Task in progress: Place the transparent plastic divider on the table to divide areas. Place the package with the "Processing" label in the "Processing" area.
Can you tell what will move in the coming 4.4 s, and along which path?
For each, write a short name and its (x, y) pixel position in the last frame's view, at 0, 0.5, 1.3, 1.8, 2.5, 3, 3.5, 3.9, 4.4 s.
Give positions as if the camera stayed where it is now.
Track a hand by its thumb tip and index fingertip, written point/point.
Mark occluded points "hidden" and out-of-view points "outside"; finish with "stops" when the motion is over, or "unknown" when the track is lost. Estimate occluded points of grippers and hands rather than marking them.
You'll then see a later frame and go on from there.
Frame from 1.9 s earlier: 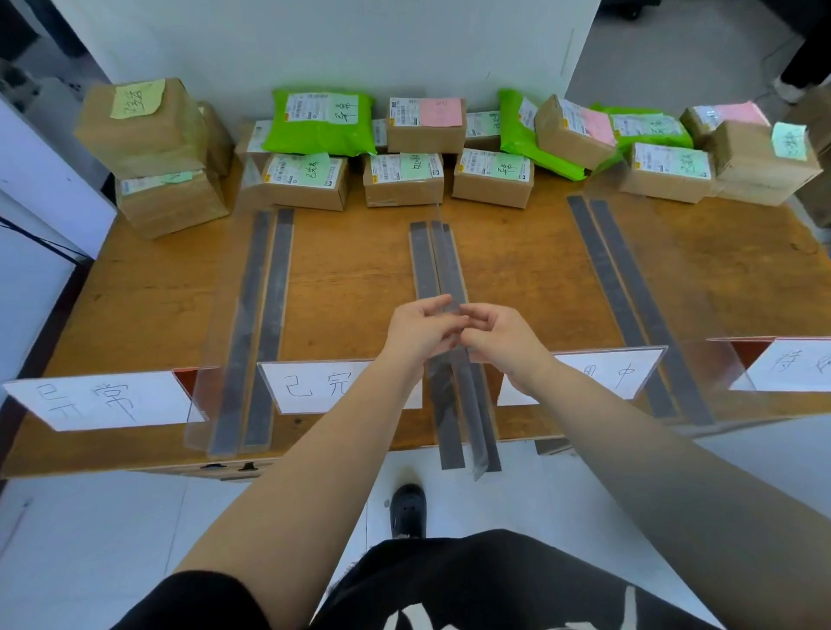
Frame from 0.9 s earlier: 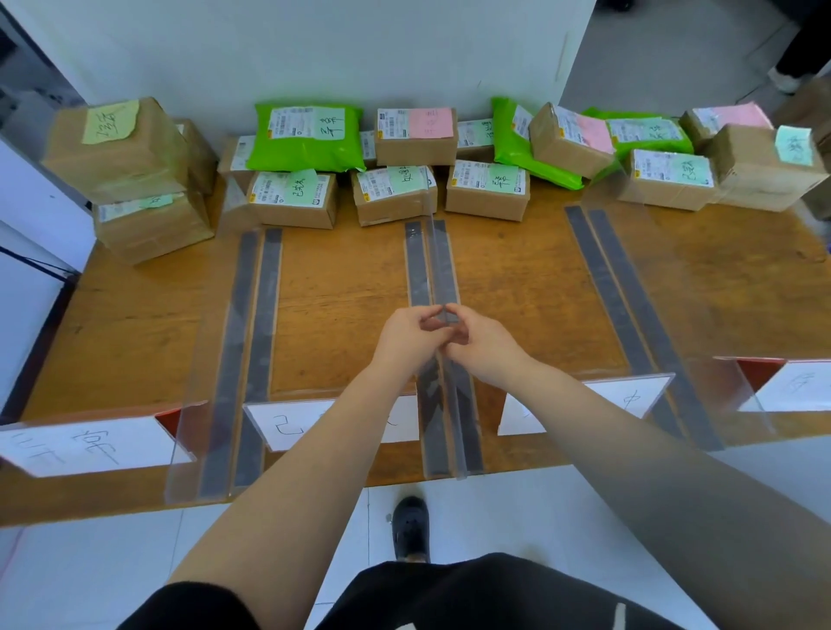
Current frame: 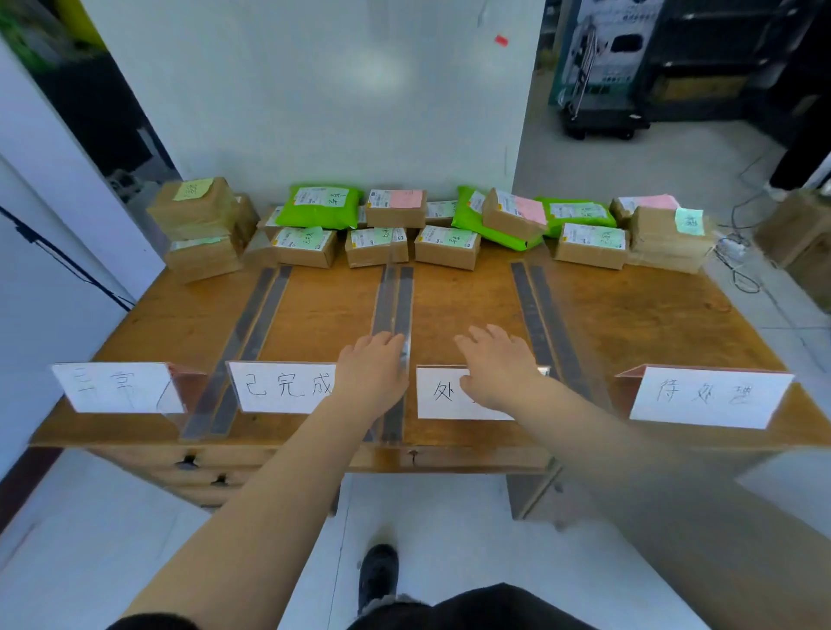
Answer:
plain cardboard box with green Processing note: (671, 238) (671, 238) (671, 238) (671, 238) (671, 238) (670, 234) (692, 224) (726, 204) (814, 327)
left hand: (403, 360)/(402, 329) (489, 374)/(486, 326) (726, 280)/(733, 237) (731, 238)/(728, 209) (686, 237)/(669, 214) (683, 251)/(649, 241) (703, 239)/(659, 235) (724, 234)/(698, 214) outside/(767, 355)
right hand: (460, 371)/(456, 330) (568, 378)/(560, 333) (813, 290)/(799, 253) (808, 248)/(790, 214) (717, 223)/(701, 211) (683, 228)/(678, 223) (711, 231)/(719, 221) (749, 215)/(758, 203) outside/(826, 298)

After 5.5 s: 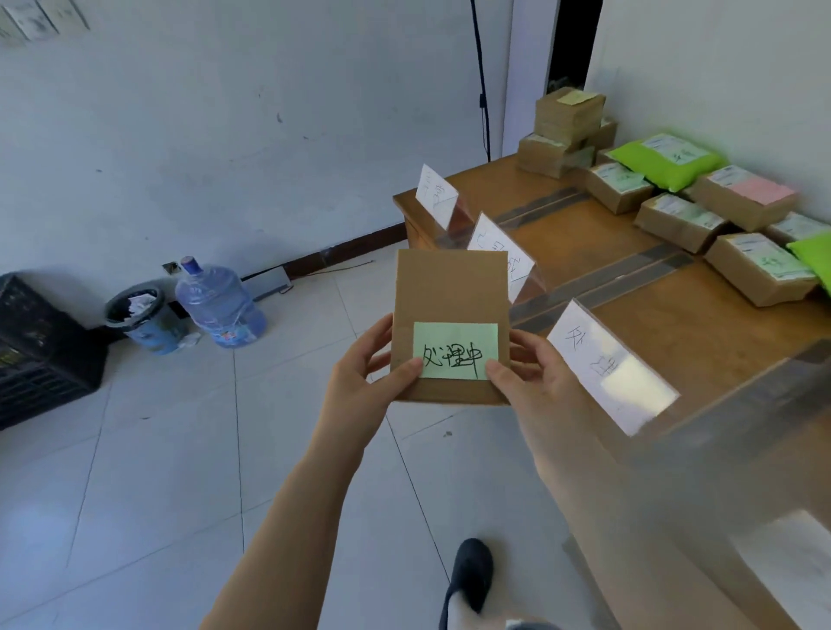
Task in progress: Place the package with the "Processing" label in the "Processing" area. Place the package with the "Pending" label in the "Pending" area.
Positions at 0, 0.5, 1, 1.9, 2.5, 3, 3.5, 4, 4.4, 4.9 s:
plain cardboard box with green Processing note: (451, 325) (551, 226) (663, 233) (661, 311) (649, 306) stops
left hand: (421, 362)/(400, 312) (522, 238)/(514, 203) (627, 226)/(634, 202) (643, 295)/(649, 279) outside outside outside outside outside outside
right hand: (481, 360)/(494, 335) (569, 249)/(590, 230) (669, 250)/(692, 237) (663, 317)/(689, 327) outside outside outside outside outside outside

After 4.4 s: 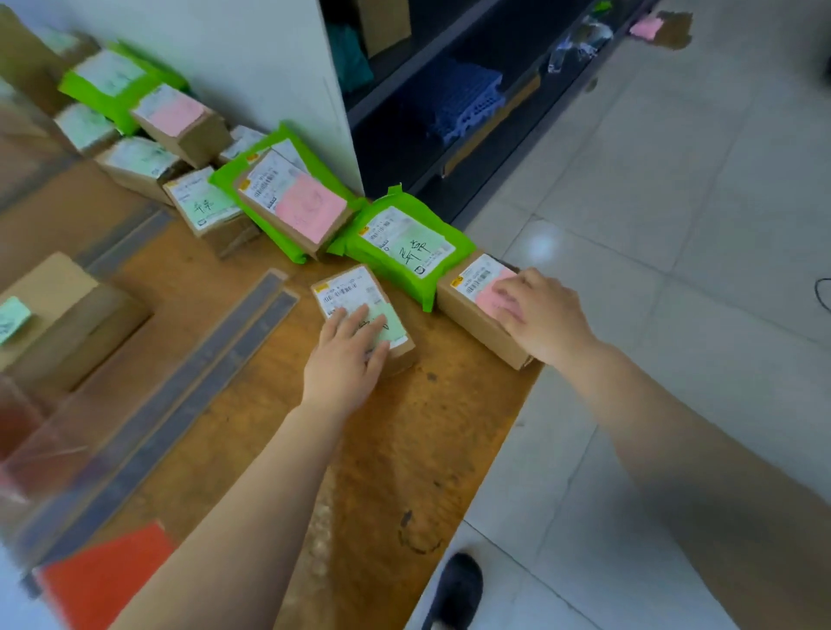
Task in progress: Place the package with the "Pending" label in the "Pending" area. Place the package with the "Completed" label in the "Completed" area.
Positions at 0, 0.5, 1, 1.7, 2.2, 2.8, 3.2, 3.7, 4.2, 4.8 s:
small box with green Completed note: (362, 313) (367, 359) (336, 370) outside outside outside outside outside outside outside
small box with pink Pending note: (491, 307) (446, 364) (433, 395) outside outside outside (142, 474) (176, 484) outside hidden
left hand: (383, 339)/(379, 314) (369, 393)/(335, 371) (321, 415)/(294, 377) outside outside outside outside outside outside outside
right hand: (497, 306)/(495, 287) (434, 377)/(456, 355) (434, 417)/(453, 369) outside outside outside/(79, 500) (147, 488)/(224, 458) (194, 477)/(274, 460) outside outside

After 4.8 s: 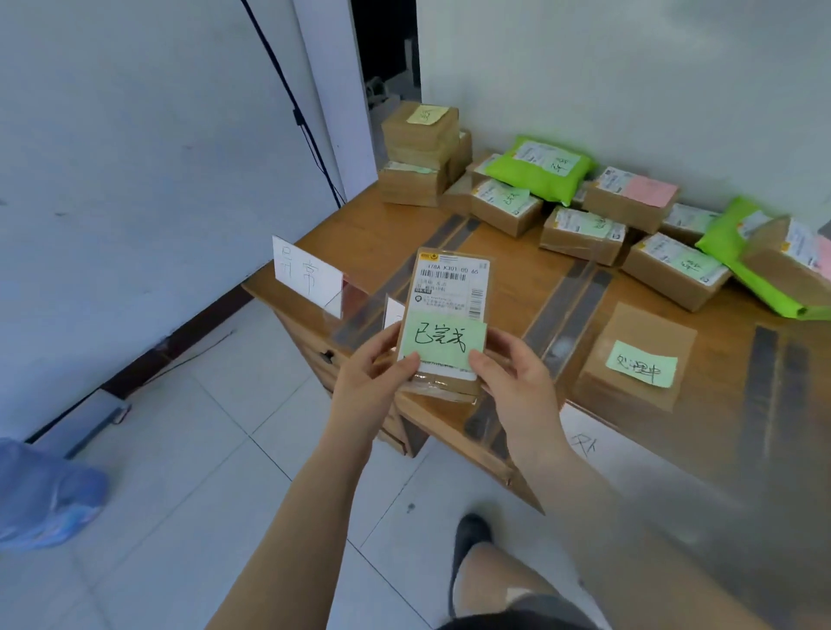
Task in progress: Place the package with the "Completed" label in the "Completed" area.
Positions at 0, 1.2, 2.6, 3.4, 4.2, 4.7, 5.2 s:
small box with green Completed note: (445, 322) (456, 288) (449, 287) stops
cardboard box with yellow Completed note: (421, 134) (421, 134) (420, 129) (395, 118) (391, 207) (457, 249) (506, 270)
left hand: (418, 352)/(407, 324) (428, 284)/(436, 275) (387, 122)/(387, 118) (366, 91)/(368, 90) (356, 168)/(354, 154) (437, 186)/(449, 178) (486, 249)/(495, 232)
right hand: (466, 351)/(479, 329) (452, 299)/(473, 294) (413, 128)/(442, 116) (408, 100)/(411, 106) (383, 213)/(420, 208) (442, 242)/(473, 240) (504, 260)/(529, 260)

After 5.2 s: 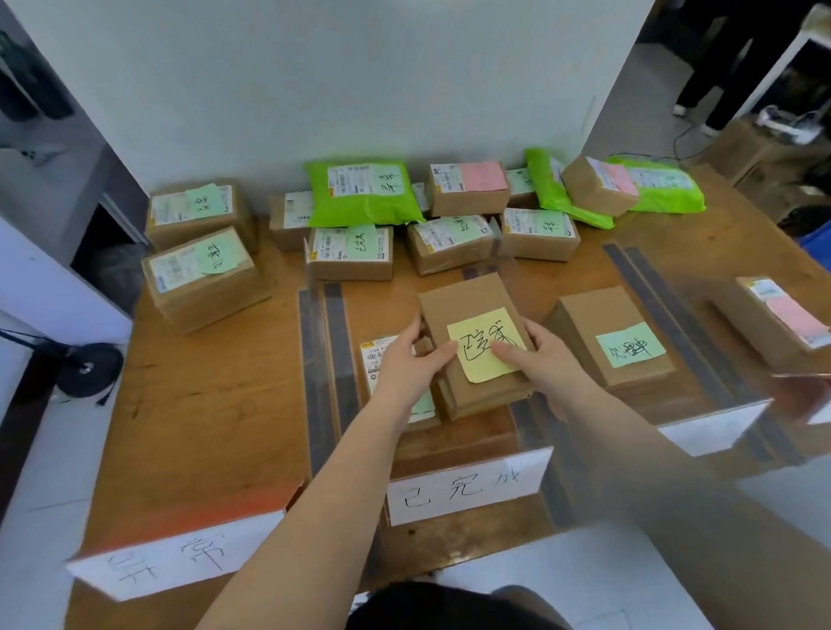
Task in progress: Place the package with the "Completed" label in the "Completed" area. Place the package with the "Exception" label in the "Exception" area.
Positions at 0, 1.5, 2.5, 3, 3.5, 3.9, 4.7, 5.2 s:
cardboard box with yellow Completed note: (476, 343) hidden (461, 360) stops
taped box with shipping label and green Processing note: (204, 278) (204, 278) (190, 260) (185, 243) (536, 442) (785, 522) (756, 305) (670, 318)
left hand: (454, 339)/(428, 307) (124, 316)/(88, 285) (163, 286)/(139, 257) (136, 277)/(83, 232) (460, 453)/(433, 393) (797, 515)/(736, 444) (760, 332)/(727, 269) (694, 326)/(643, 298)
right hand: (486, 341)/(497, 320) (229, 294)/(226, 254) (200, 280)/(239, 252) (180, 301)/(246, 240) (622, 520)/(648, 465) outside (799, 331)/(789, 307) (708, 335)/(698, 320)

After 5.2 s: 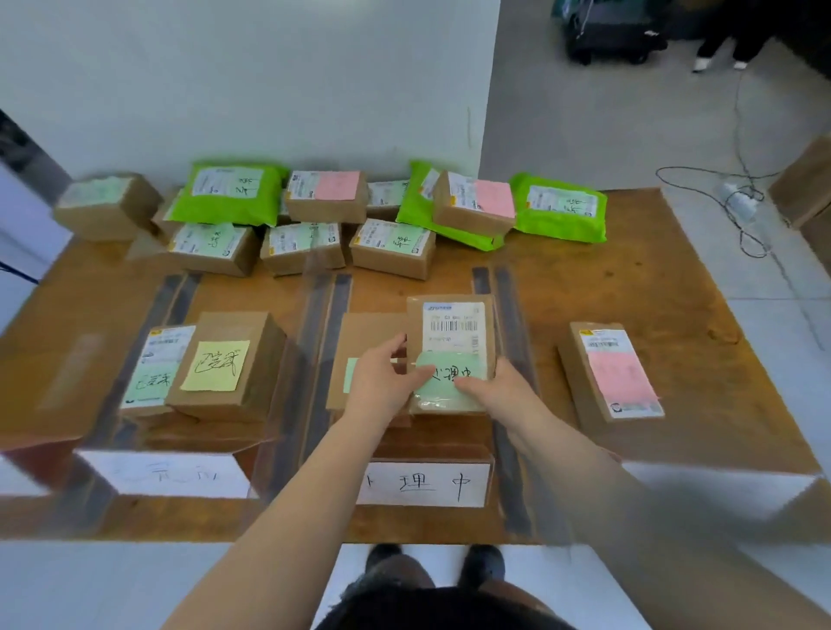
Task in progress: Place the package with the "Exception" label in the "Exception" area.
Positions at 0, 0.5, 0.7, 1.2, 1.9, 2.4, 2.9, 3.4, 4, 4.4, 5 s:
taped box with shipping label and green Processing note: (451, 353) (447, 365) (445, 367) (431, 361) stops
green mailer bag with Exception note: (560, 207) (560, 207) (560, 207) (560, 207) (560, 207) (560, 207) (554, 205) (578, 232) (648, 221) (535, 313) outside
left hand: (431, 365)/(403, 327) (426, 374)/(416, 357) (418, 379)/(421, 366) (450, 289)/(442, 254) (622, 250)/(609, 220) (602, 237)/(588, 216) (572, 223)/(551, 206) (598, 254)/(571, 232) (656, 273)/(626, 235) (568, 388)/(503, 353) outside
right hand: (451, 377)/(469, 360) (452, 384)/(468, 373) (455, 379)/(470, 365) (504, 289)/(510, 249) (686, 245)/(680, 204) (631, 226)/(622, 198) (573, 207)/(574, 192) (591, 248)/(603, 236) (666, 249)/(674, 220) (571, 359)/(562, 307) outside

